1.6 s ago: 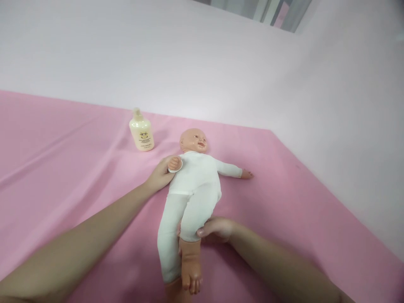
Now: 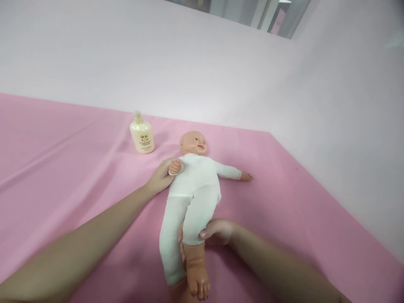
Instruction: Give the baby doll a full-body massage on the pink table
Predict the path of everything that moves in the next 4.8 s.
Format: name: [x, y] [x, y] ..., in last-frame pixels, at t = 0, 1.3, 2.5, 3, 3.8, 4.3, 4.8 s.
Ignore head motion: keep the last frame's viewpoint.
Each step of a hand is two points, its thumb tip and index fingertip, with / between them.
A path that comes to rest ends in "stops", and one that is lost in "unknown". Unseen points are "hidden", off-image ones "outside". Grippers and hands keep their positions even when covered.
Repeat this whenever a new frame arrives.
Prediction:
right hand: [201, 238]/[180, 244] [199, 239]/[181, 243] [200, 236]/[183, 242] [204, 218]/[182, 229] [200, 233]/[181, 238] stops

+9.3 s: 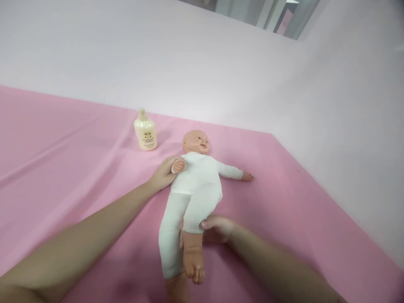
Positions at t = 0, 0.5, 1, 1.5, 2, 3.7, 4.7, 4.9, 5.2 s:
right hand: [203, 225]/[183, 230] [207, 202]/[190, 216] [199, 238]/[183, 239] [199, 254]/[182, 254] [206, 223]/[186, 233] [194, 238]/[176, 237] [194, 242]/[179, 235] stops

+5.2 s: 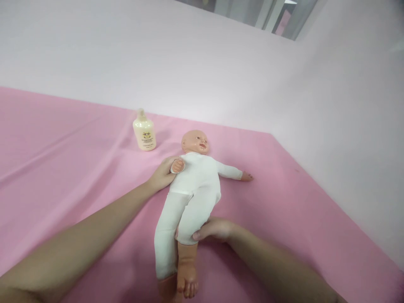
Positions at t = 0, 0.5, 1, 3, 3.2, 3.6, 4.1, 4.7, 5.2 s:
right hand: [192, 243]/[178, 235] [191, 243]/[179, 237] [192, 243]/[179, 237] [196, 236]/[179, 232] [196, 236]/[178, 235] [200, 228]/[181, 233] unknown

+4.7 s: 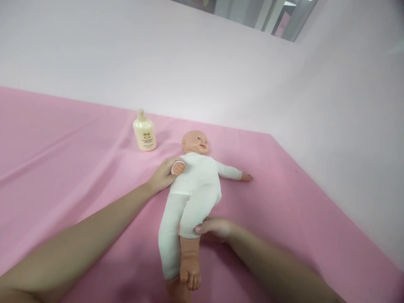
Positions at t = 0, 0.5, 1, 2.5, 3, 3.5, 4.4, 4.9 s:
right hand: [195, 232]/[178, 229] [193, 233]/[176, 229] [193, 231]/[177, 230] [201, 218]/[184, 229] unknown

